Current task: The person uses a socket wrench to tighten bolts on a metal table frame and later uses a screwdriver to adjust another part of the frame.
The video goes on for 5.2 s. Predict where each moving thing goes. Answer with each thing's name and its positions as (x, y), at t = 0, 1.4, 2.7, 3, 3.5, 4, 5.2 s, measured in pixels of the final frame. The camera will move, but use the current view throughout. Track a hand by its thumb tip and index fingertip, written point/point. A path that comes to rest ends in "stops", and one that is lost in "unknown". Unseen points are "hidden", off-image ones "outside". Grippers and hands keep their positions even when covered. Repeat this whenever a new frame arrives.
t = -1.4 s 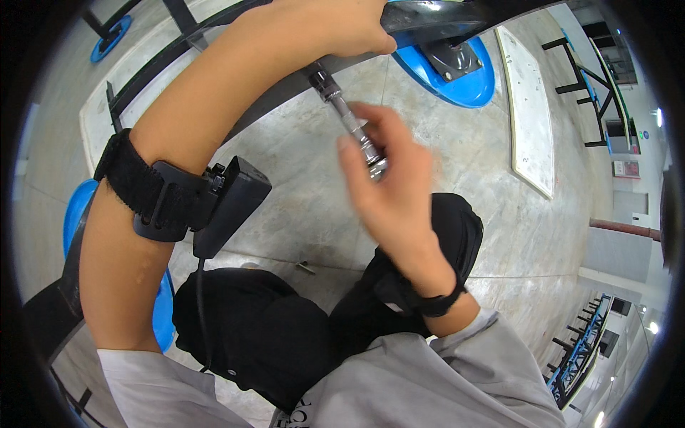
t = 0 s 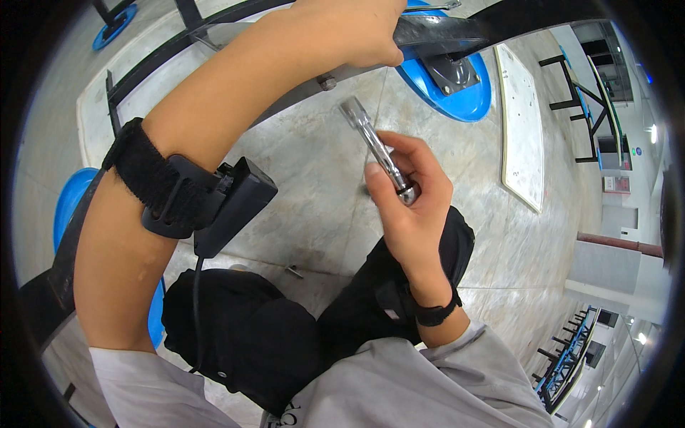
chrome ratchet socket wrench with black grip: (396, 180) (334, 238) (334, 238) (334, 238) (334, 238) (324, 200) (345, 227)
silver combination spanner: (430, 7) (461, 137) (348, 217) stops
left hand: (395, 49)/(376, 24) (316, 98)/(321, 27) (299, 81)/(290, 35) (303, 81)/(298, 30) (310, 81)/(288, 44) (316, 78)/(301, 32) (304, 82)/(283, 35)
right hand: (376, 167)/(385, 136) (459, 90)/(447, 115) (343, 76)/(324, 100) (337, 76)/(321, 94) (328, 115)/(316, 130) (312, 218)/(322, 197) (380, 129)/(350, 115)

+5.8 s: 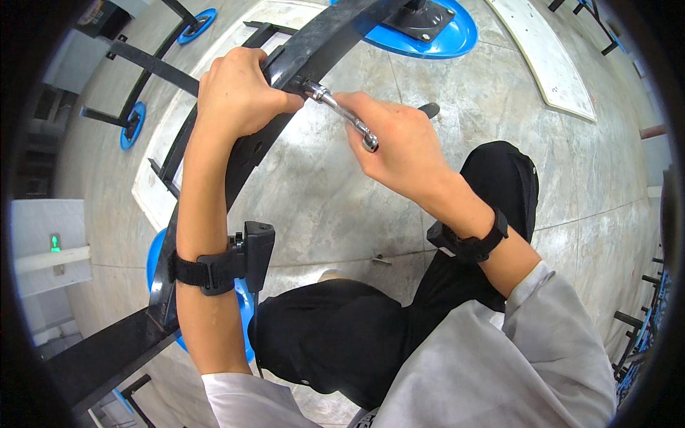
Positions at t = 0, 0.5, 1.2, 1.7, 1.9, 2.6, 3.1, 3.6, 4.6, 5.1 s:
chrome ratchet socket wrench with black grip: (369, 137) (353, 193) (368, 139) (390, 153) (365, 189) (355, 193) (382, 148) (362, 194) (405, 130) (362, 196)
right hand: (352, 130)/(343, 103) (364, 110)/(347, 109) (356, 124)/(344, 103) (368, 146)/(365, 125) (371, 126)/(353, 117) (370, 110)/(359, 114) (367, 142)/(362, 117) (374, 116)/(366, 123) (384, 126)/(381, 109) (374, 120)/(359, 118)

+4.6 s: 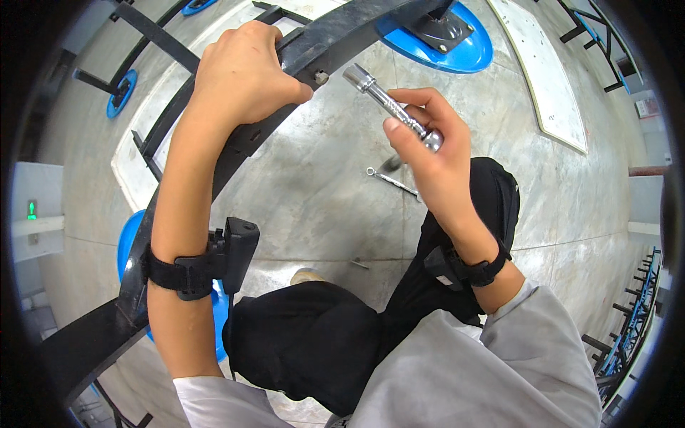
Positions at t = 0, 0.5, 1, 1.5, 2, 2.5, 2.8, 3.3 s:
chrome ratchet socket wrench with black grip: (417, 134) (360, 197) (367, 197) (367, 185) (366, 176) (373, 228) stops
right hand: (394, 125)/(393, 107) (385, 117)/(368, 112) (387, 106)/(390, 120) (372, 105)/(371, 109) (358, 183)/(367, 168) (330, 154)/(332, 154) (324, 77)/(315, 107) (315, 96)/(321, 100)

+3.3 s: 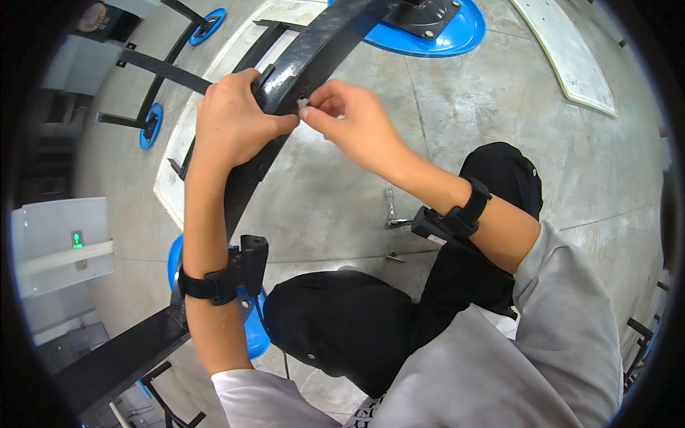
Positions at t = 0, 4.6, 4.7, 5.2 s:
right hand: (305, 114)/(316, 114) (331, 210)/(328, 212) (327, 232)/(310, 222) (334, 85)/(335, 87)

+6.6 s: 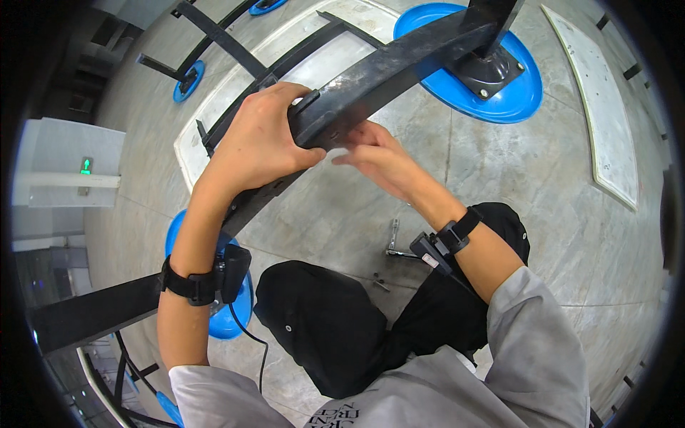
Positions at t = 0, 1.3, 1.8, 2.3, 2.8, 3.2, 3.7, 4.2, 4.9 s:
black metal beam with two blue seats: (300, 144) (300, 144) (300, 144) (300, 144) (321, 132) (309, 121) (340, 172) (371, 200) (377, 182)
steel bolt: hidden hidden (368, 180) hidden hidden hidden (373, 298) stops
left hand: (316, 150)/(307, 93) (316, 146)/(330, 73) unknown
right hand: (342, 140)/(331, 131) (334, 62)/(315, 69) (356, 178)/(360, 181) (373, 277)/(380, 272) (371, 109)/(335, 41) (381, 101)/(369, 65) (406, 171)/(400, 136) (412, 195)/(406, 175) (432, 208)/(426, 203)

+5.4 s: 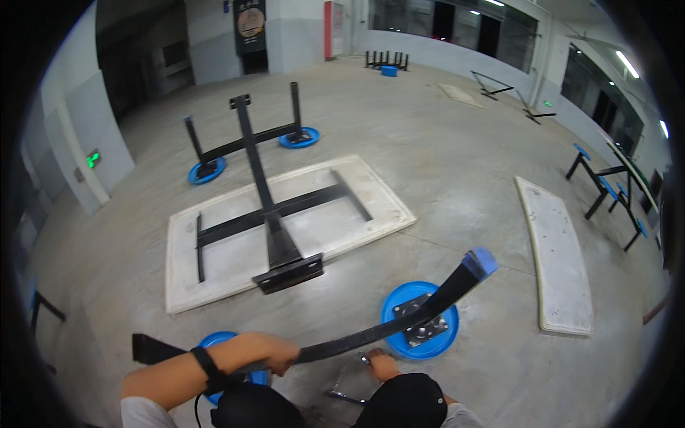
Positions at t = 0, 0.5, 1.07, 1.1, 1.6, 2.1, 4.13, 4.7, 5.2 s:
steel bolt: (314, 402) (314, 402) (324, 405) (325, 406) (346, 411) hidden hidden hidden hidden
left hand: (279, 373)/(277, 370) (331, 394)/(333, 391) (337, 419)/(331, 416) (342, 423)/(337, 420) (360, 412)/(325, 401) (553, 228)/(546, 234) (631, 188)/(633, 191) (634, 165)/(635, 164) (629, 178)/(629, 182)
right hand: (368, 368)/(370, 358) (356, 403)/(355, 387) (443, 414)/(444, 415) (452, 422)/(453, 423) unknown

